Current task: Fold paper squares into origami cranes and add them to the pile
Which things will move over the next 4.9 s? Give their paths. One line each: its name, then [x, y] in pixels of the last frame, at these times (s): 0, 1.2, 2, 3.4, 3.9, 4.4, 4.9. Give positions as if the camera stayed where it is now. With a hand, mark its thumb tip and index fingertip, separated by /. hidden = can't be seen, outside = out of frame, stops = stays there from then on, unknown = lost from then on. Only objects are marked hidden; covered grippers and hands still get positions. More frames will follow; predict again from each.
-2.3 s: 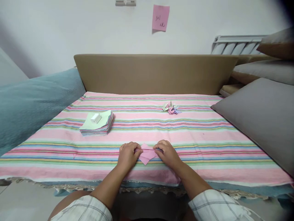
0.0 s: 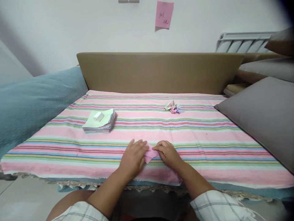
left hand: [143, 155]/[149, 148] [154, 170]/[156, 153] [155, 170]/[156, 152] [142, 177]/[152, 158] [143, 176]/[152, 158] [142, 175]/[152, 156] [142, 173]/[151, 156]
right hand: [157, 150]/[152, 149] [163, 147]/[158, 145] [168, 151]/[159, 147] unknown

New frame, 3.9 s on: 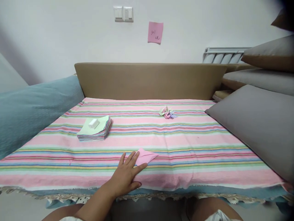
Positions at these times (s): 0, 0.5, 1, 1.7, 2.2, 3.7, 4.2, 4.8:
left hand: [138, 183]/[146, 164] [137, 182]/[146, 162] [137, 181]/[146, 162] [137, 168]/[139, 160] [139, 161]/[139, 159] [144, 169]/[146, 157] [148, 175]/[148, 158] [146, 177]/[147, 162]

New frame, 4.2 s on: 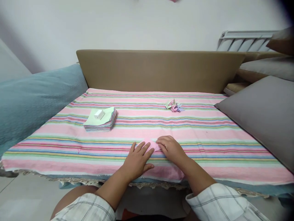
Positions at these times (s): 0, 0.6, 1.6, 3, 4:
left hand: [154, 167]/[155, 150] [153, 168]/[154, 154] [137, 147]/[142, 145] [150, 155]/[150, 151] [152, 149]/[150, 135]
right hand: [159, 144]/[155, 142] [150, 157]/[149, 144] [155, 150]/[151, 147] [154, 149]/[152, 144] [158, 146]/[154, 146]

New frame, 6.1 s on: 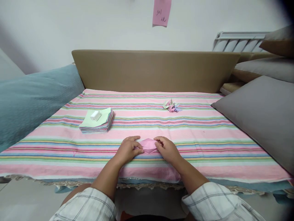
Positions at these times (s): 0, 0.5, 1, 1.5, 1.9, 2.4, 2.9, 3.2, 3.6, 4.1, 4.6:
left hand: [143, 152]/[143, 150] [144, 150]/[142, 150] [147, 152]/[150, 149] [153, 151]/[151, 153] [153, 150]/[152, 152] [152, 149]/[151, 151] [152, 149]/[149, 150] [151, 149]/[147, 151] [151, 149]/[147, 151] [151, 150]/[148, 150] [147, 147]/[145, 149]
right hand: [157, 143]/[153, 140] [156, 143]/[153, 140] [156, 142]/[152, 139] [157, 147]/[153, 140] [157, 147]/[154, 140] [160, 146]/[157, 141] [158, 148]/[157, 151] [157, 148]/[158, 150] [157, 149]/[159, 149] [165, 146]/[162, 147] [159, 155]/[150, 151]

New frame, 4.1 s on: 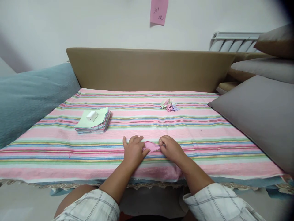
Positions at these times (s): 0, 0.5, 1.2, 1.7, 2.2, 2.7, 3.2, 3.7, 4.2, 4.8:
pink folded origami paper: [151, 147] [148, 147] [144, 147] stops
left hand: [149, 150]/[146, 150] [145, 147]/[142, 149] [140, 148]/[137, 149] [135, 147]/[133, 148] [127, 146]/[131, 144] [135, 161]/[143, 152] [134, 159]/[140, 151] stops
right hand: [163, 146]/[160, 147] [157, 155]/[148, 151] [151, 155]/[145, 153] stops

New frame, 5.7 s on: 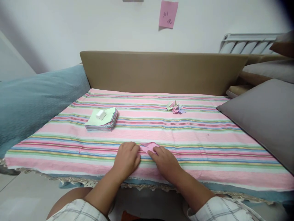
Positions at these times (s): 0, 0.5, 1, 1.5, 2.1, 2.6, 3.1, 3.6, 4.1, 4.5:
pink folded origami paper: [147, 147] [149, 146] [148, 147] [147, 148] [148, 147] [146, 148] [145, 148] [146, 148] [147, 149] [155, 149]
left hand: [139, 155]/[141, 150] [145, 146]/[145, 140] [144, 144]/[143, 144] [140, 145]/[143, 146] [140, 145]/[144, 145] [140, 145]/[144, 145] [135, 146]/[141, 146] [138, 146]/[139, 145] [139, 147]/[143, 140] [153, 158]/[154, 145]
right hand: [154, 157]/[148, 152] [154, 156]/[149, 152] [155, 156]/[149, 152] [155, 156]/[149, 152] [153, 151]/[153, 148] [155, 150]/[150, 145] [155, 151]/[150, 145] [155, 150]/[150, 145] [154, 150]/[150, 144] [160, 147]/[158, 145]

